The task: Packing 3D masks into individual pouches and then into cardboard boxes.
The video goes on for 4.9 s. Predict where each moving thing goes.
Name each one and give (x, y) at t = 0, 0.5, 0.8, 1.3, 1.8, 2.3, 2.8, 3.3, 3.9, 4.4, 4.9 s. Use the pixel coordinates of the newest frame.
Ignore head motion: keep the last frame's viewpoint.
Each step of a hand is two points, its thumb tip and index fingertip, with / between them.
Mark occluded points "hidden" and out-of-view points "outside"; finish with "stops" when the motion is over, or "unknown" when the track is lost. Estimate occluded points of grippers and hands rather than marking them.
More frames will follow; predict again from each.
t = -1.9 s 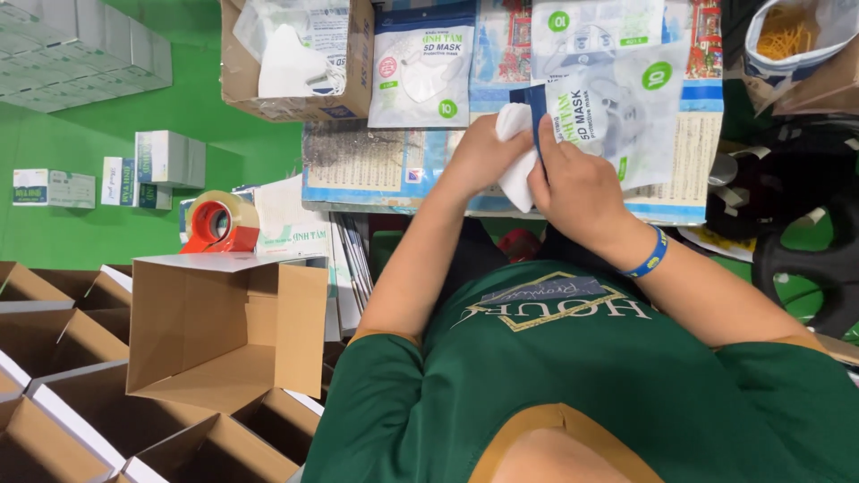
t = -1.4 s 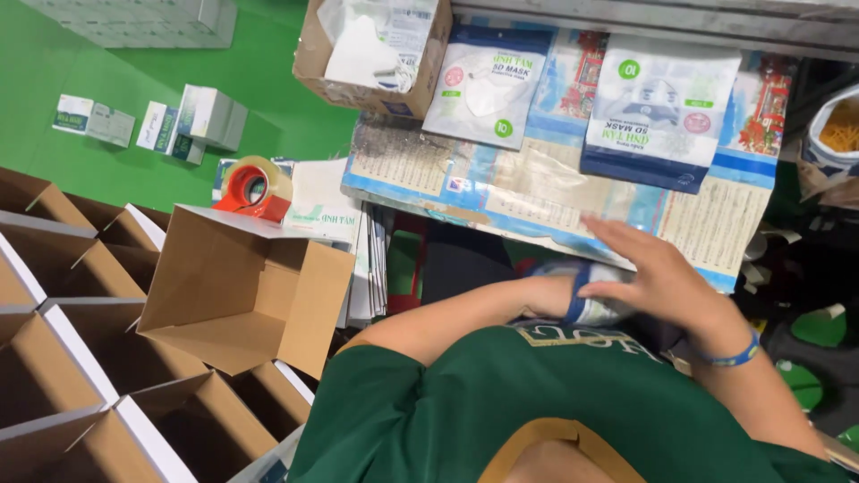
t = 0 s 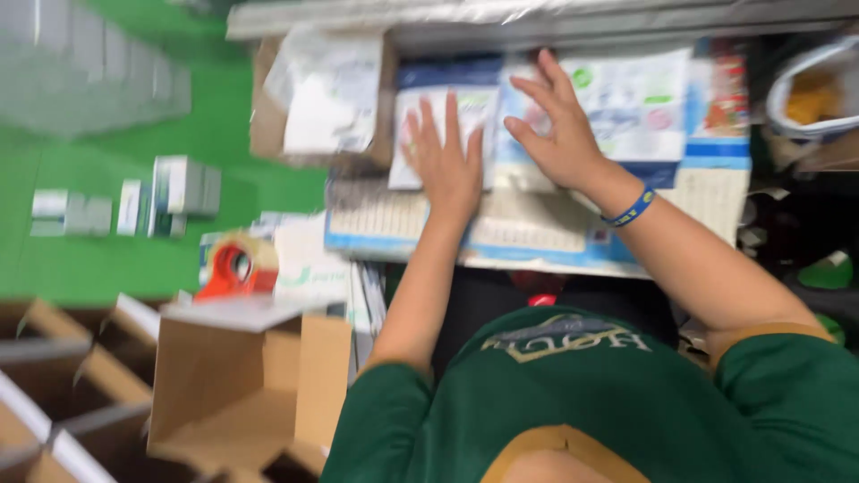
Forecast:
white and blue mask pouch: (627, 114) (627, 114) (627, 114) (627, 114) (627, 114) (627, 114) (627, 114) (617, 136) (628, 161) (626, 191) (619, 200)
stack of white masks: hidden outside outside (599, 135) (565, 238) (561, 255) (598, 272) (592, 265) (592, 262) (559, 233) (528, 223)
left hand: (481, 136)/(454, 99) (521, 112)/(510, 81) outside (558, 148)/(559, 113) (546, 239)/(538, 194) (548, 241)/(546, 214) (540, 256)/(560, 217) (594, 255)/(596, 219) (576, 256)/(585, 240) (562, 206)/(568, 185) (539, 204)/(545, 193)
right hand: (516, 114)/(524, 69) outside outside (623, 158)/(613, 116) (556, 257)/(559, 219) (561, 264)/(557, 233) (644, 233)/(652, 196) (614, 206)/(613, 196) (612, 170)/(601, 166) (600, 214)/(598, 184) (554, 248)/(551, 205)

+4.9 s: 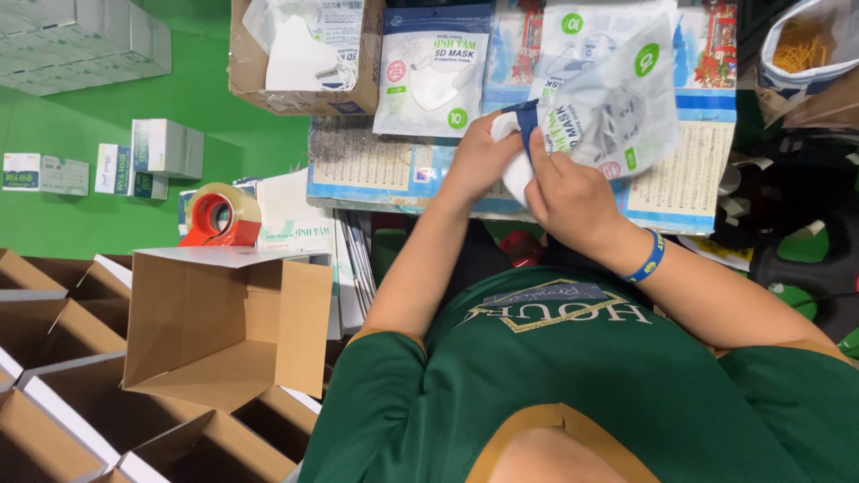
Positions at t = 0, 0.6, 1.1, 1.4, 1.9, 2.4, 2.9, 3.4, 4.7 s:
white and blue mask pouch: (607, 114) (612, 115) (611, 276) (577, 234) (453, 64) (418, 52) stops
stack of white masks: hidden hidden hidden hidden hidden hidden hidden outside (594, 201)
left hand: (528, 137)/(536, 127) (560, 157)/(576, 144) (571, 284)/(578, 278) (557, 212)/(551, 173) (452, 12)/outside (462, 97)/(442, 50) outside outside (558, 215)/(582, 175)
right hand: (539, 178)/(539, 129) (549, 187)/(546, 143) (586, 256)/(581, 238) (587, 199)/(586, 192) (481, 9)/(494, 14) (548, 4)/outside unknown

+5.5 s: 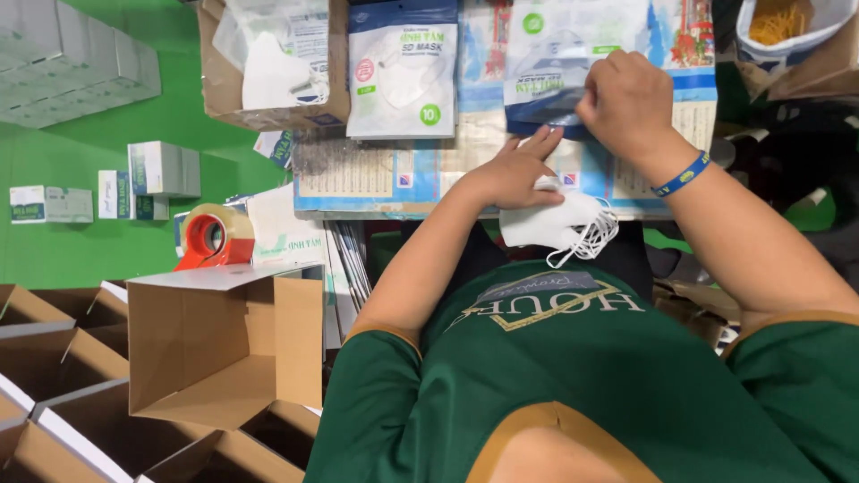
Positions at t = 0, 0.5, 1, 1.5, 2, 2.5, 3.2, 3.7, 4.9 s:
white and blue mask pouch: (570, 64) (576, 86) (600, 106) (578, 116) (561, 172) (576, 258) (406, 56) stops
stack of white masks: (553, 221) (567, 191) (522, 149) (507, 158) hidden hidden hidden hidden hidden
stack of white masks: hidden hidden hidden hidden hidden hidden hidden outside (482, 77)
left hand: (559, 204)/(554, 186) (540, 179)/(552, 164) (530, 124)/(533, 101) (521, 140)/(523, 133) (528, 188)/(545, 179) (549, 255)/(558, 237) (439, 43)/outside outside (464, 93)/(452, 63)
right hand: (582, 94)/(593, 92) (579, 86)/(563, 87) (555, 118)/(555, 100) (528, 151)/(529, 103) (513, 222)/(493, 180) (576, 244)/(570, 234) (458, 7)/(470, 11) unknown

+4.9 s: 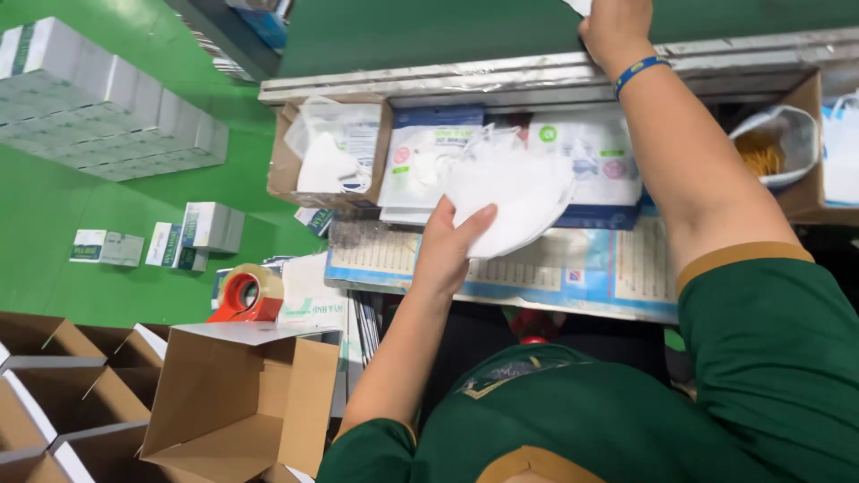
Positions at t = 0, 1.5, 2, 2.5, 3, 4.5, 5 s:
white and blue mask pouch: (591, 164) (591, 164) (591, 164) (589, 184) (616, 226) (559, 350) (436, 174)
stack of white masks: (507, 195) (586, 288) (572, 315) (586, 324) (585, 303) hidden hidden
left hand: (491, 207)/(483, 178) (555, 295)/(557, 248) (557, 285)/(547, 257) (583, 311)/(589, 293) (567, 294)/(583, 272) (534, 325)/(523, 290) (435, 167)/(407, 135)

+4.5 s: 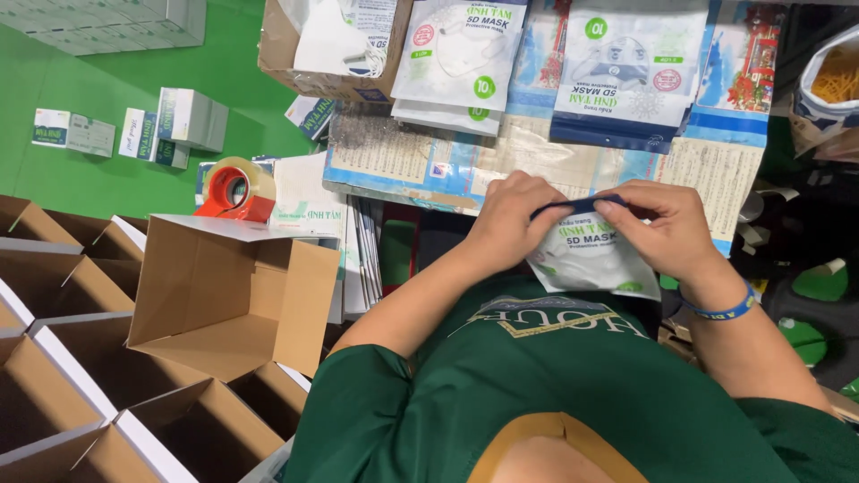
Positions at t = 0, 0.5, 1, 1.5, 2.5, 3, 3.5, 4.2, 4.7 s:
white and blue mask pouch: (591, 244) (469, 49) (492, 70) (528, 159) (174, 307) (260, 272) (267, 283) stops
left hand: (569, 215)/(561, 178) (469, 37)/outside (484, 90)/(434, 37) (502, 183)/(456, 92) (148, 301)/(152, 287) (219, 256)/(209, 250) (209, 225)/(179, 231) outside outside
right hand: (604, 210)/(601, 203) outside (493, 70)/(505, 36) (539, 145)/(537, 89) (490, 248)/(457, 219) (495, 230)/(471, 208) (529, 226)/(506, 206) outside outside

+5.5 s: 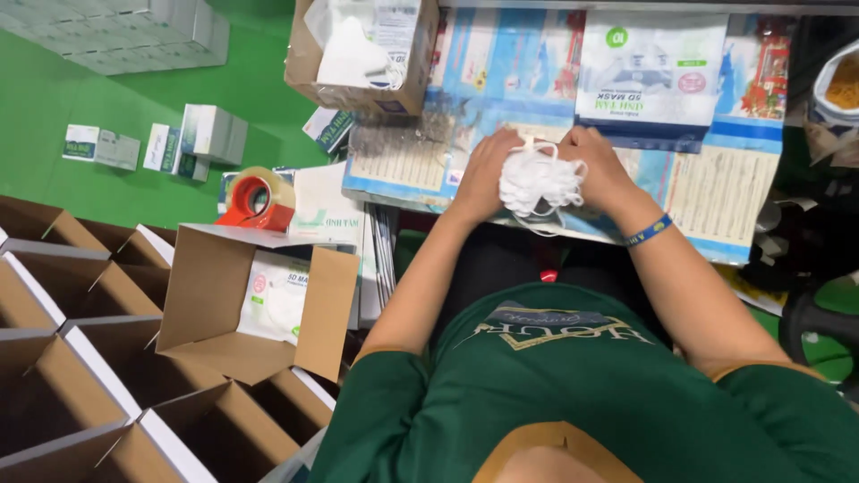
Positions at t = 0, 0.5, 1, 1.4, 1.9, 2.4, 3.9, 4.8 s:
white and blue mask pouch: (648, 78) (648, 78) (648, 78) (654, 97) (655, 171) (642, 162) (614, 256) (570, 201)
stack of white masks: (540, 181) (591, 224) (616, 223) (624, 236) (594, 181) (568, 169) hidden hidden
left hand: (526, 174)/(523, 135) (535, 232)/(549, 204) (602, 221)/(625, 164) (613, 230)/(626, 186) (578, 171)/(590, 156) (585, 166)/(587, 160) (605, 225)/(607, 202) (559, 170)/(558, 165)
right hand: (551, 162)/(552, 149) (617, 201)/(608, 171) (648, 165)/(648, 155) (638, 138)/(632, 122) (656, 153)/(650, 136) (592, 183)/(609, 135) (641, 222)/(637, 207) (698, 313)/(671, 271)

